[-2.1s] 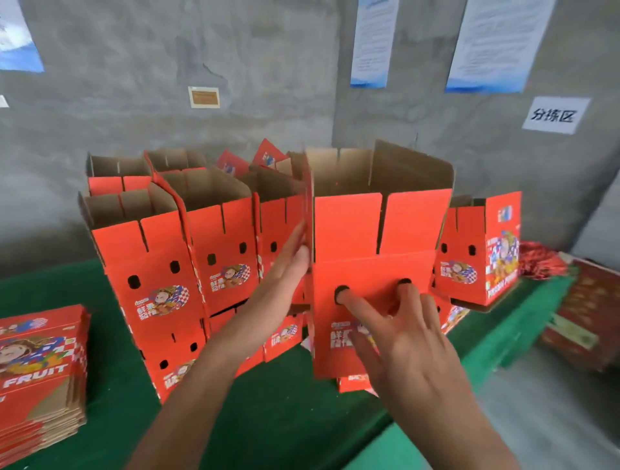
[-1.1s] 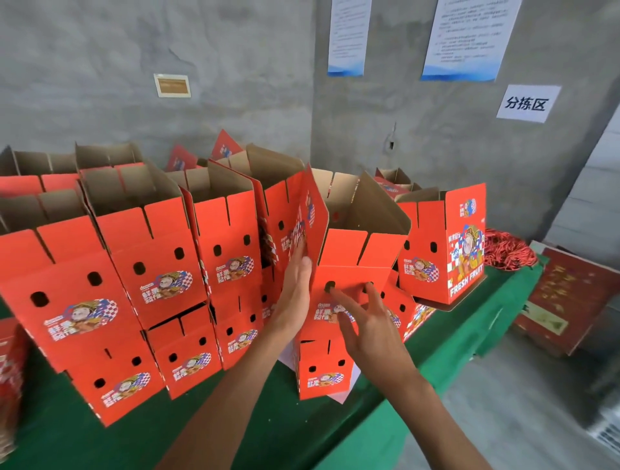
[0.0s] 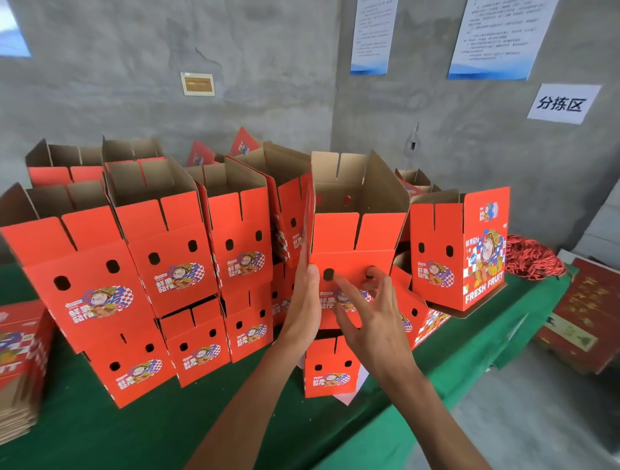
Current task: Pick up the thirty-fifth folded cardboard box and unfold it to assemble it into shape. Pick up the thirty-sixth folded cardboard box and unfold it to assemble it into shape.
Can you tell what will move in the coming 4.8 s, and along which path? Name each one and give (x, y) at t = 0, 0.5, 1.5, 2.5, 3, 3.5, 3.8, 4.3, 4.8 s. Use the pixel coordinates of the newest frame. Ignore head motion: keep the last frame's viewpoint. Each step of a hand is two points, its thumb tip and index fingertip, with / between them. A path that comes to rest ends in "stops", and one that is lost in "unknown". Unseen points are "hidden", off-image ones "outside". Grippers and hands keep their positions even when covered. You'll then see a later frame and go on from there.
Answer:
red cardboard fruit box: (354, 242) (347, 247) hidden hidden hidden hidden (261, 267) stops
red cardboard fruit box: (21, 349) (21, 349) (21, 349) outside outside outside outside outside outside
left hand: (315, 260)/(313, 240) (319, 272)/(305, 248) outside outside outside outside outside outside outside
right hand: (339, 305)/(337, 274) (345, 313)/(341, 290) (74, 388)/(105, 349) outside/(14, 392) outside outside (19, 360)/(12, 352) (139, 382)/(126, 364) (157, 367)/(146, 361)

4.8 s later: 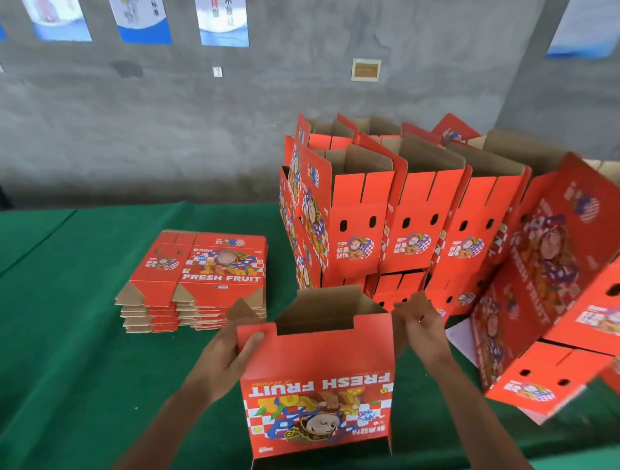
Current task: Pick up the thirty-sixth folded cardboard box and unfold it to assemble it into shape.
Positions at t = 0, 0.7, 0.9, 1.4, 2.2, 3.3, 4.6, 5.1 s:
red cardboard fruit box: (318, 378) (338, 356) (338, 356) (338, 349) (336, 358) (311, 380) hidden (271, 351)
left hand: (258, 332)/(265, 321) (280, 336)/(313, 295) (285, 342)/(324, 303) (314, 324)/(308, 305) (317, 320)/(301, 293) (265, 338)/(258, 325) unknown
right hand: (404, 314)/(397, 306) (380, 300)/(377, 286) (377, 297)/(376, 281) (361, 285)/(371, 289) (353, 318)/(365, 293) (366, 334)/(368, 376) unknown

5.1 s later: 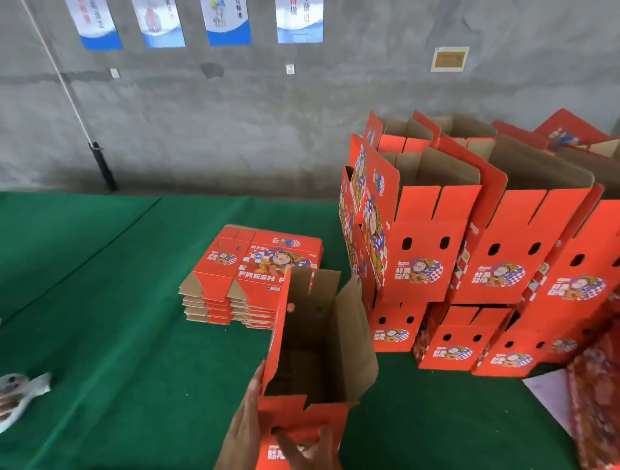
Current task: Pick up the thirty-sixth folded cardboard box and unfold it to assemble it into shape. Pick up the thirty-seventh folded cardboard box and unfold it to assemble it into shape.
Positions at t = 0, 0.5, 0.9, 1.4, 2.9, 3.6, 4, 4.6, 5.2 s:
red cardboard fruit box: (312, 368) (258, 213) (279, 169) (304, 167) (310, 207) stops
red cardboard fruit box: (256, 264) (256, 264) (256, 264) (256, 264) (234, 250) (238, 244) (208, 267) (221, 349) (215, 359)
right hand: outside (254, 290)/(253, 265) (281, 224)/(280, 200) (299, 209)/(301, 193) (293, 311)/(299, 313) (309, 294)/(312, 279) (324, 254)/(328, 240) (358, 301)/(358, 287) (335, 328)/(335, 313)

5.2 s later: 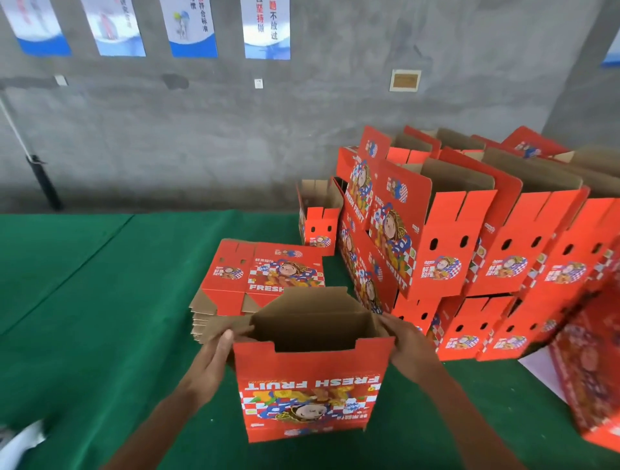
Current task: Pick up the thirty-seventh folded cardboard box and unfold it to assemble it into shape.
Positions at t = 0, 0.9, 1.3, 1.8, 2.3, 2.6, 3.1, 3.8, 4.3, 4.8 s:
red cardboard fruit box: (310, 368) (301, 373) (308, 362) (319, 341) (311, 370) (312, 377) (311, 373) (312, 377) (304, 384) (287, 312)
left hand: (232, 335)/(254, 332) (247, 344)/(251, 298) (245, 353)/(261, 317) (264, 342)/(283, 325) (274, 339)/(272, 310) (268, 335)/(272, 310) (293, 350)/(273, 310) (278, 316)/(266, 307) (264, 329)/(253, 319) (200, 305)/(211, 312)
right hand: (378, 330)/(373, 316) (351, 340)/(340, 310) (324, 303)/(323, 307) (329, 288)/(340, 307) (341, 321)/(337, 307) (349, 330)/(334, 313) (321, 353)/(333, 313) (371, 344)/(370, 390) (362, 357)/(360, 398) (313, 265)/(326, 262)

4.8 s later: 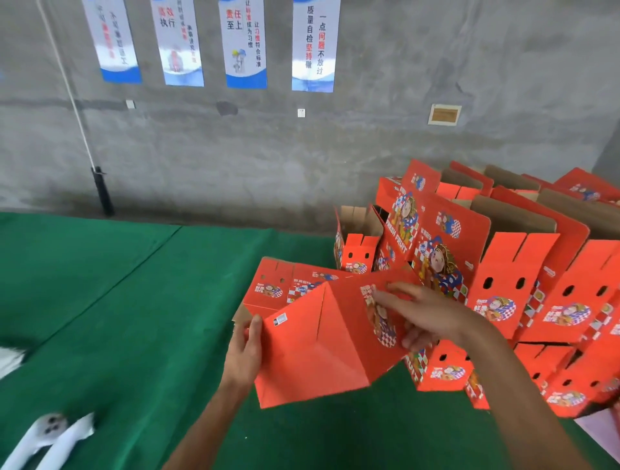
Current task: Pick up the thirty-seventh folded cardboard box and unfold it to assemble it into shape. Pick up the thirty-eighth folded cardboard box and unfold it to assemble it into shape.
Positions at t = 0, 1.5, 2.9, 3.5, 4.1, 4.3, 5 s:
red cardboard fruit box: (334, 334) (311, 224) (321, 233) stops
red cardboard fruit box: (286, 283) (286, 283) (286, 283) (297, 300) (311, 311) (311, 310) (343, 379)
left hand: (257, 318)/(264, 326) (296, 219)/(295, 214) (302, 267)/(295, 251) (288, 317)/(264, 301) (278, 330)/(274, 314) (263, 325)/(273, 312) (268, 311)/(264, 314)
right hand: (374, 291)/(382, 289) (299, 243)/(302, 229) (321, 271)/(325, 258) (344, 336)/(352, 337) (362, 339)/(367, 347) (375, 338)/(374, 323) (442, 321)/(436, 320)

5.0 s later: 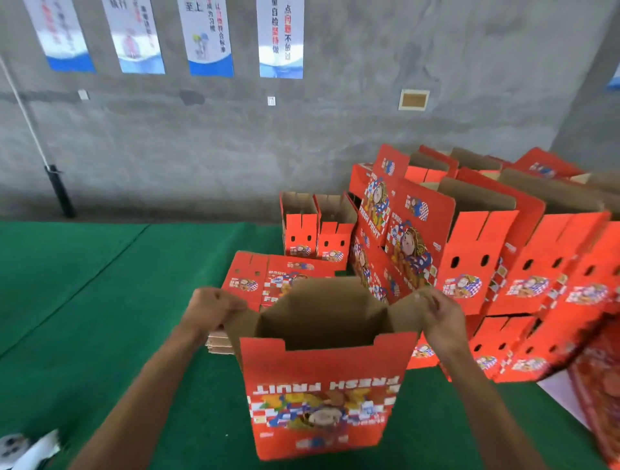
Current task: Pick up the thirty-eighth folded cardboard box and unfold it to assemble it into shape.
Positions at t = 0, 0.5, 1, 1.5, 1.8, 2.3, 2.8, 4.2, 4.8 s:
red cardboard fruit box: (325, 368) (333, 376) (330, 380) (335, 377) (335, 379) (337, 375) (337, 376) (343, 375) (345, 390)
left hand: (244, 306)/(240, 309) (255, 315)/(258, 311) (235, 343)/(268, 335) (270, 337)/(226, 307) (272, 339)/(233, 294) (265, 337)/(229, 304) (269, 349)/(259, 319) (294, 345)/(277, 305) (322, 351)/(303, 320)
right hand: (420, 303)/(414, 302) (422, 331)/(421, 327) (388, 342)/(387, 331) (398, 335)/(426, 328) (399, 339)/(408, 303) (396, 334)/(407, 302) (377, 344)/(378, 302) (363, 333)/(366, 299) (355, 354)/(359, 322)

